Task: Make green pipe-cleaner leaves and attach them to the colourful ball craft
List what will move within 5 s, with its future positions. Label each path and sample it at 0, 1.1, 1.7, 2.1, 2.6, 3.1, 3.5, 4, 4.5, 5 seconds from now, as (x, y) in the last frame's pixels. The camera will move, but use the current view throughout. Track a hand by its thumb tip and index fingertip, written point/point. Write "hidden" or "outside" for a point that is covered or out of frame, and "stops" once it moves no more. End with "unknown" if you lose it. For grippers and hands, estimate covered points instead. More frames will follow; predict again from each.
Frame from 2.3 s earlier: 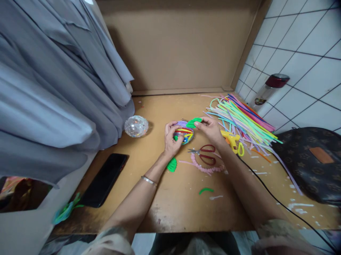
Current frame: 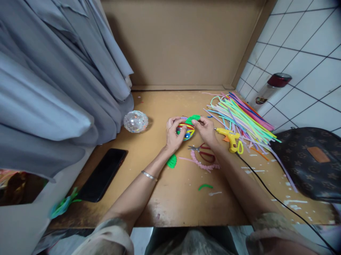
left hand: (186, 126)/(186, 122) (185, 125)/(185, 121) (189, 127)/(188, 121) (186, 118)/(187, 118) (188, 119)/(187, 121) (188, 120)/(187, 122) (189, 120)/(187, 122) (190, 120)/(186, 124) (190, 121)/(185, 125) (186, 116)/(186, 116)

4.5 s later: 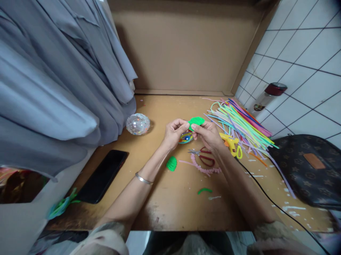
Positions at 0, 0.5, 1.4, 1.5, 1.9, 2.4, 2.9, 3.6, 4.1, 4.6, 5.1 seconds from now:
green pipe-cleaner leaf: (196, 123) (195, 121) (195, 124) (195, 125) (194, 125) (194, 127) (191, 125) (191, 121) (189, 121) (191, 118) (186, 128)
left hand: (192, 125)/(187, 129) (188, 120)/(188, 120) (185, 134)/(188, 123) (185, 134)/(188, 123) (188, 128)/(188, 127) (188, 128)/(189, 129) (186, 127)/(187, 128) (189, 125)/(187, 124) (192, 123)/(188, 126) (192, 120)/(191, 129) (191, 119)/(189, 123)
right hand: (191, 125)/(192, 128) (193, 122)/(195, 129) (191, 127)/(193, 126) (191, 127)/(192, 126) (189, 127)/(191, 128) (191, 126)/(190, 122) (194, 122)/(194, 121) (196, 119)/(197, 124) (194, 119)/(195, 123) (191, 121)/(191, 121) (189, 128)/(189, 129)

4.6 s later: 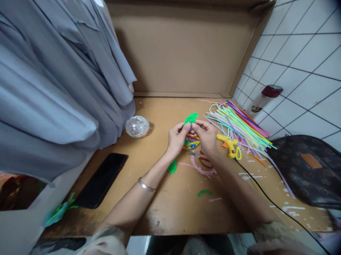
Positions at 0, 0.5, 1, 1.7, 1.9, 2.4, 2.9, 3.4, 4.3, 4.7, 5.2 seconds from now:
green pipe-cleaner leaf: (191, 120) (186, 131) (185, 131) (184, 135) (187, 125) (189, 125) (193, 127) (194, 125) (197, 119) (194, 123) (182, 119)
left hand: (191, 122)/(191, 131) (191, 121)/(189, 125) (188, 119)/(188, 125) (190, 122)/(188, 129) (187, 117)/(186, 127) (193, 124)/(190, 129) (195, 126)/(191, 129) (197, 128)/(192, 131) (194, 123)/(188, 118) (197, 126)/(190, 128) (186, 123)/(180, 124)
right hand: (190, 123)/(190, 123) (189, 130)/(189, 131) (188, 129)/(184, 131) (188, 131)/(184, 134) (189, 126)/(187, 128) (193, 127)/(188, 131) (191, 127)/(195, 126) (192, 123)/(196, 125) (198, 120)/(200, 126) (193, 122)/(195, 128) (224, 139)/(233, 139)

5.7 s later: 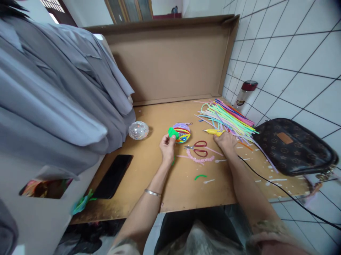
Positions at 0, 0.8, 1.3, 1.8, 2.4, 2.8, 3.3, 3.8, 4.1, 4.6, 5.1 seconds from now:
green pipe-cleaner leaf: (173, 133) (174, 134) (173, 134) (183, 140) stops
yellow hot glue gun: (217, 133) (207, 127) (203, 131) (207, 128) (205, 130) (203, 130) (203, 130) (202, 131) (203, 131) (203, 130) (211, 126)
left hand: (174, 135)/(173, 136) (177, 135)/(174, 137) (177, 134)/(173, 137) (184, 141)/(183, 139) (182, 142)/(182, 140) stops
right hand: (215, 135)/(222, 137) (204, 132)/(207, 130) (199, 137)/(201, 138) (204, 133)/(205, 133) (203, 135)/(205, 132) (203, 136)/(204, 133) (203, 136)/(204, 135) (203, 136)/(203, 134) (204, 136)/(204, 134) (204, 136)/(204, 134) (208, 131)/(212, 131)

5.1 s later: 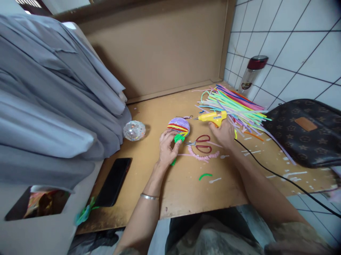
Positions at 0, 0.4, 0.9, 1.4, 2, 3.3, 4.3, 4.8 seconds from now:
green pipe-cleaner leaf: (179, 138) (178, 137) (181, 129) (189, 120) stops
yellow hot glue gun: (214, 118) (218, 124) (222, 125) stops
left hand: (181, 141)/(179, 138) (178, 139)/(178, 135) (179, 133)/(181, 131) (187, 134)/(174, 119) (186, 135)/(173, 120) (188, 135)/(175, 120) stops
right hand: (210, 124)/(215, 123) (218, 122)/(221, 123) (181, 132)/(178, 132) (187, 121)/(189, 120) (184, 122)/(186, 122) stops

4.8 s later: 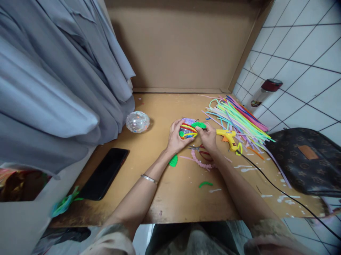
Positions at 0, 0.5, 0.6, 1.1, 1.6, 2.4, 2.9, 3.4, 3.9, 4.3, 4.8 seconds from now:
left hand: (195, 139)/(186, 120) (196, 138)/(186, 120) (196, 139)/(186, 120) (182, 131)/(183, 120) (185, 132)/(184, 120) stops
right hand: (196, 126)/(195, 127) (196, 126)/(195, 128) (196, 126)/(195, 128) (197, 126)/(198, 129) (197, 127)/(198, 129) (197, 126)/(196, 127) (197, 126)/(196, 127) (195, 127)/(200, 122) (197, 127)/(199, 127) (196, 129)/(198, 130) (197, 129)/(198, 131)

